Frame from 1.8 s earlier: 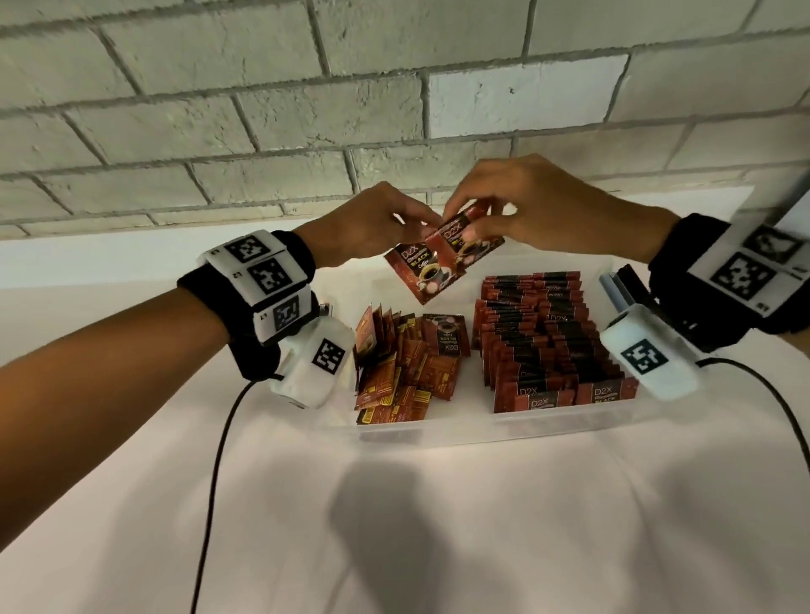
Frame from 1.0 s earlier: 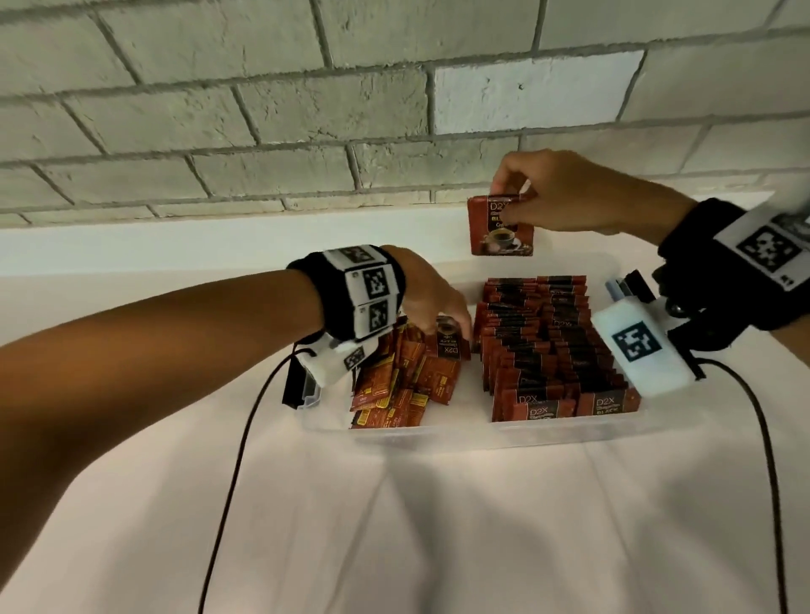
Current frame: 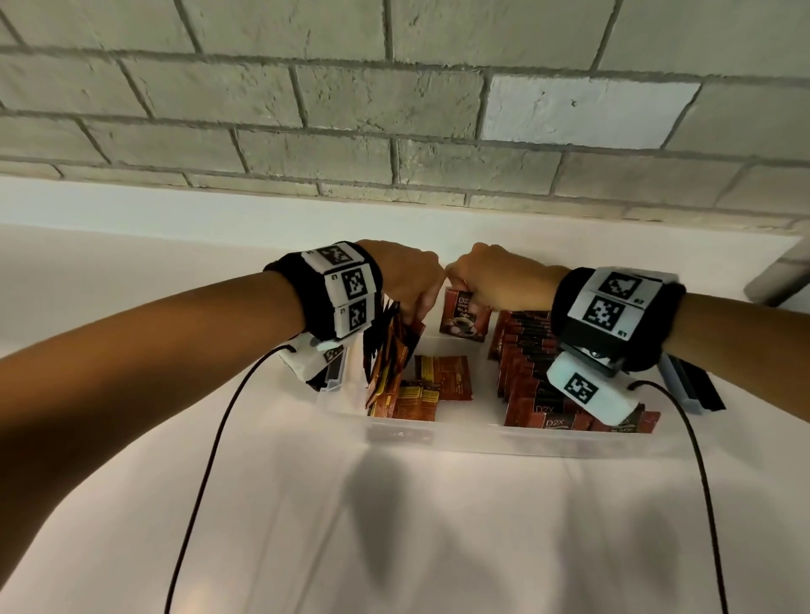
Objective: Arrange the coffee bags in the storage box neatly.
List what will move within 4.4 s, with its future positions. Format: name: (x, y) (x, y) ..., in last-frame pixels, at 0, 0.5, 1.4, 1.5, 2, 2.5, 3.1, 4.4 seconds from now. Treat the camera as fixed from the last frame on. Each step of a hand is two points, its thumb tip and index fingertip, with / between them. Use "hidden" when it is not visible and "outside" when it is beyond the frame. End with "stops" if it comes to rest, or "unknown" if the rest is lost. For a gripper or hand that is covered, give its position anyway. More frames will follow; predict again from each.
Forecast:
red coffee bag: (410, 332) (434, 325) (525, 224) (544, 223) (496, 255) (494, 290) (489, 273) (470, 317)
red coffee bag: hidden hidden (449, 251) (462, 214) (471, 249) (479, 299) (483, 275) (467, 316)
left hand: (413, 316)/(421, 315) (427, 310)/(432, 302) (421, 242)/(418, 238) (420, 215)/(420, 212) (448, 276)/(461, 267) (459, 273)/(474, 269) (462, 301)/(445, 294) (417, 307)/(436, 310)
right hand: (475, 299)/(470, 293) (481, 287)/(475, 290) (546, 231)/(540, 226) (563, 232)/(557, 220) (537, 252)/(510, 265) (514, 272)/(491, 254) (470, 254)/(466, 253) (476, 287)/(470, 290)

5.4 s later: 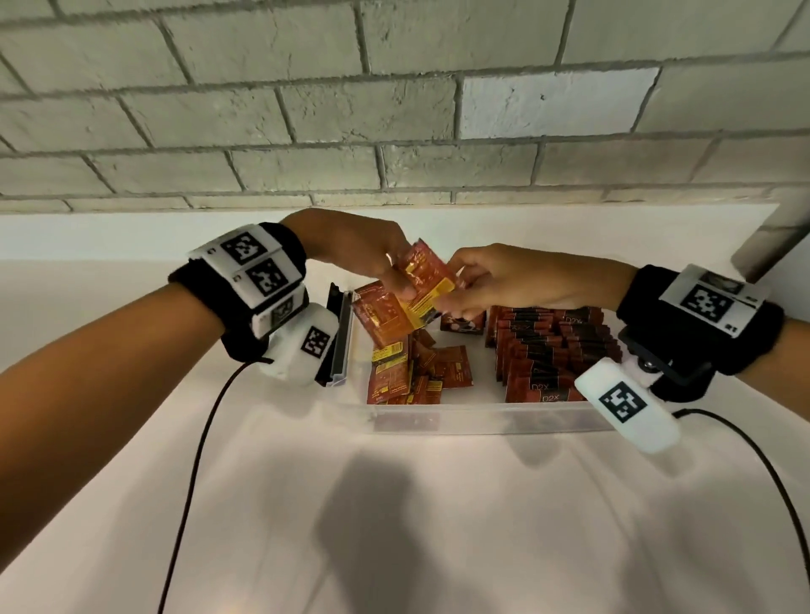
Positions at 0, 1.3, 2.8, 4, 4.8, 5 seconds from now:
small bunch of red coffee bags: (405, 294) (458, 258) (451, 243) (465, 260) (458, 298) (466, 319)
left hand: (414, 299)/(417, 298) (448, 226)/(475, 268) (435, 260)/(433, 234) (449, 281)/(456, 251) unknown
right hand: (439, 309)/(436, 295) (470, 276)/(483, 263) (485, 260)/(472, 247) (463, 271)/(452, 234) (458, 297)/(456, 286) (467, 320)/(459, 307)

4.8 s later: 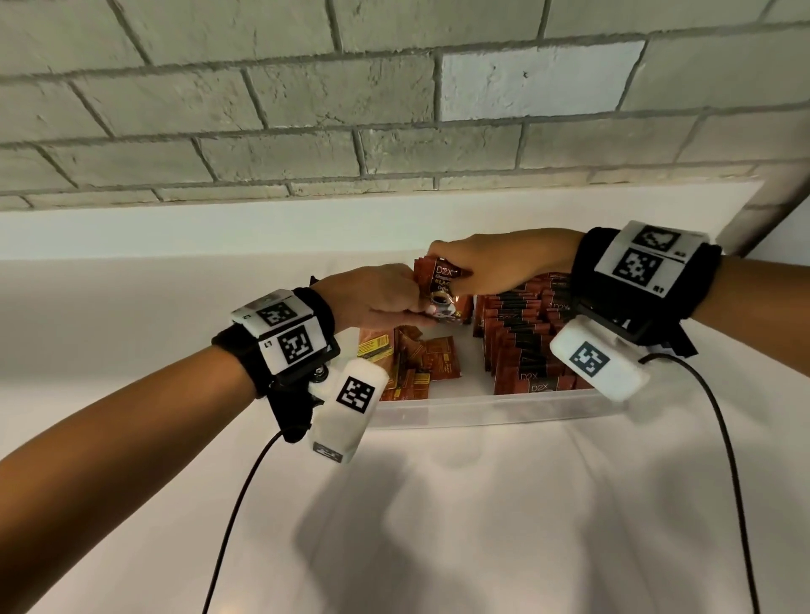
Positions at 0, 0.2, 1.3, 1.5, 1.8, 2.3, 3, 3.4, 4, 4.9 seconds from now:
small bunch of red coffee bags: (442, 289) (450, 310) (458, 322) (460, 340) stops
thick bunch of red coffee bags: (410, 358) (410, 358) (398, 382) (388, 376) (384, 376) (393, 331) (435, 246) (416, 275) (433, 282) (448, 285)
right hand: (444, 287)/(441, 275) (453, 310)/(444, 297) (461, 303)/(440, 277) (452, 307)/(450, 280) (448, 286)/(455, 264) (466, 282)/(458, 286) (446, 266)/(450, 247) (442, 294)/(447, 271) (475, 285)/(469, 251) (486, 286)/(471, 235)

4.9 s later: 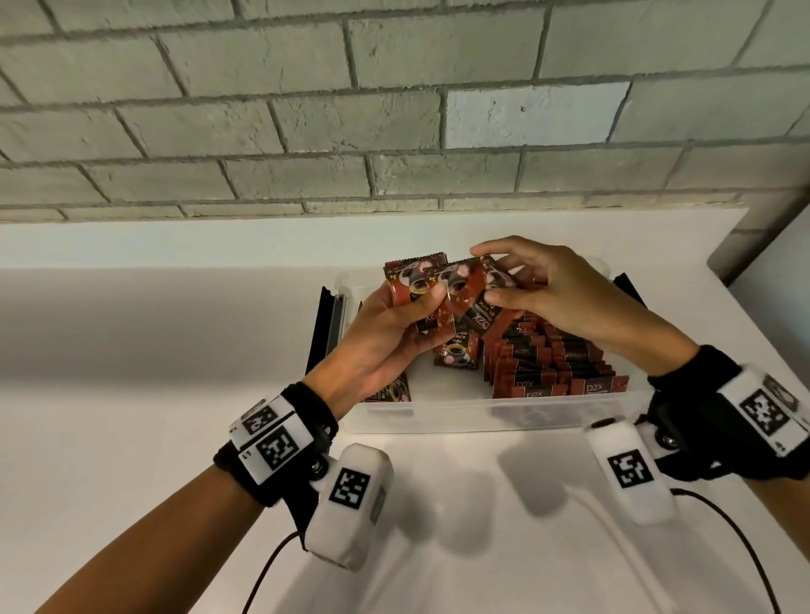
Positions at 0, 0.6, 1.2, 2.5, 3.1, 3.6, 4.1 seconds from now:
thick bunch of red coffee bags: (448, 291) (462, 306) (466, 307) (454, 317) (457, 295) (449, 297) (455, 356)
left hand: (440, 290)/(444, 280) (442, 300)/(451, 292) (434, 311)/(442, 308) (463, 327)/(465, 311) (465, 307)/(471, 298) (453, 337)/(452, 329) (433, 367)/(439, 358)
right hand: (484, 297)/(471, 251) (497, 319)/(481, 284) (513, 321)/(492, 285) (455, 311)/(456, 253) (462, 332)/(438, 276) (457, 308)/(452, 292) (458, 351)/(445, 322)

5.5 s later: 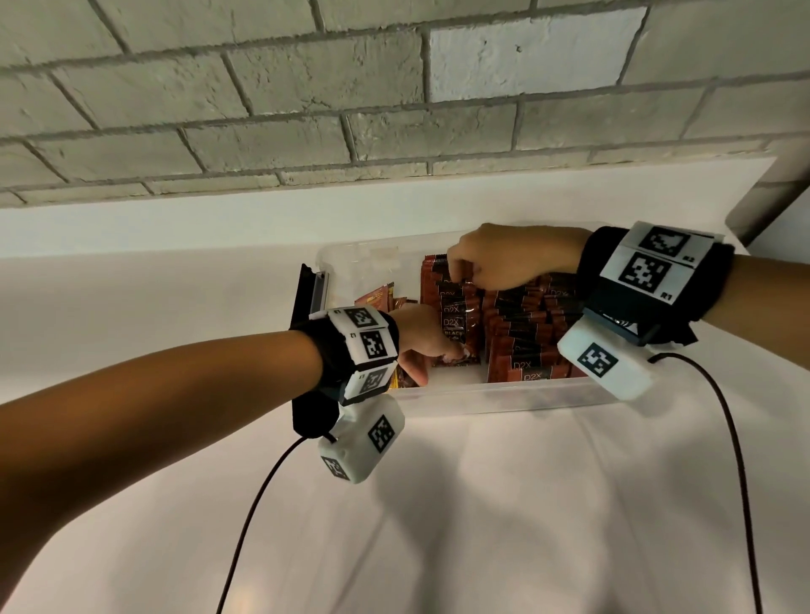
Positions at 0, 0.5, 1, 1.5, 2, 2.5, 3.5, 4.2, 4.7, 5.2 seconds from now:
thick bunch of red coffee bags: (459, 328) (446, 348) stops
bunch of red coffee bags: (387, 332) (387, 332) (375, 364) (377, 350) (409, 278) (441, 270) (427, 281) (424, 264) (430, 264) (433, 279)
left hand: (461, 356)/(437, 359) (402, 297)/(412, 298) (350, 369)/(407, 366) (388, 349)/(403, 338) (429, 274)/(450, 269) (410, 257)/(439, 269) (428, 293)/(420, 277) (411, 277)/(393, 257) (398, 265)/(408, 273) (427, 304)/(418, 276)
right hand: (478, 275)/(450, 280) (475, 332)/(458, 349) (477, 339)/(453, 352) (468, 338)/(449, 339) (427, 296)/(439, 265) (470, 275)/(474, 262) (460, 338)/(458, 279) (485, 272)/(483, 235) (477, 260)/(450, 219) (450, 268)/(406, 238)

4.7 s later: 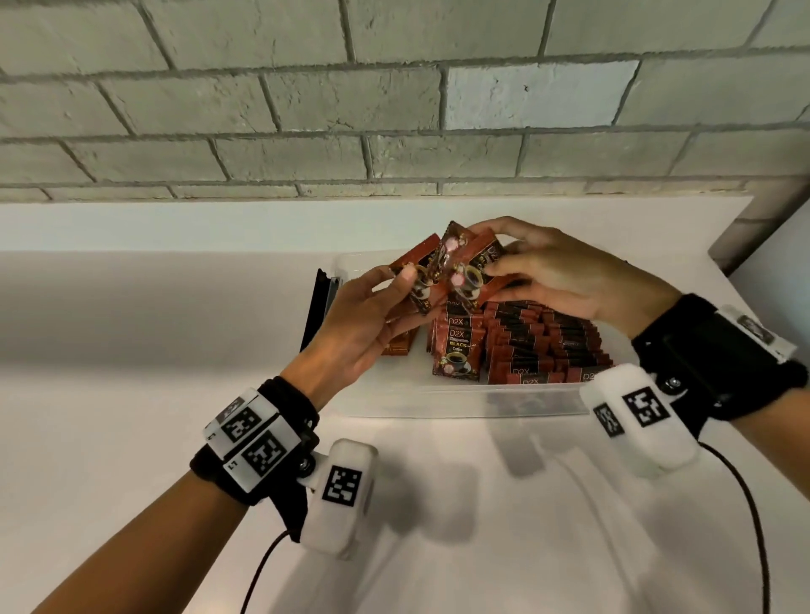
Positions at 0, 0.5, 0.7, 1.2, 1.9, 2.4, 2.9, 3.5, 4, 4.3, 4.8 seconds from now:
bunch of red coffee bags: (449, 267) (451, 281) (448, 277) (453, 288) (463, 354) (461, 357) (464, 367) stops
few red coffee bags: (399, 343) (399, 343) (399, 343) (399, 343) (395, 334) (397, 337) (412, 318) (449, 272) (447, 293) (449, 315) (472, 323)
left hand: (412, 272)/(421, 280) (437, 309)/(430, 283) (430, 308)/(419, 283) (437, 297)/(455, 282) (411, 353)/(389, 350) (429, 341)/(426, 306) (398, 325)/(411, 276) (431, 287)/(436, 236) (444, 313)/(416, 265) (454, 303)/(458, 282) (460, 335)/(434, 287)
right hand: (484, 271)/(462, 233) (459, 278)/(421, 248) (460, 271)/(440, 234) (456, 280)/(438, 258) (460, 350)/(458, 335) (458, 333)/(454, 307) (510, 291)/(503, 286) (458, 269)/(460, 262) (518, 284)/(505, 261) (497, 307)/(489, 294) (504, 287)/(478, 258)

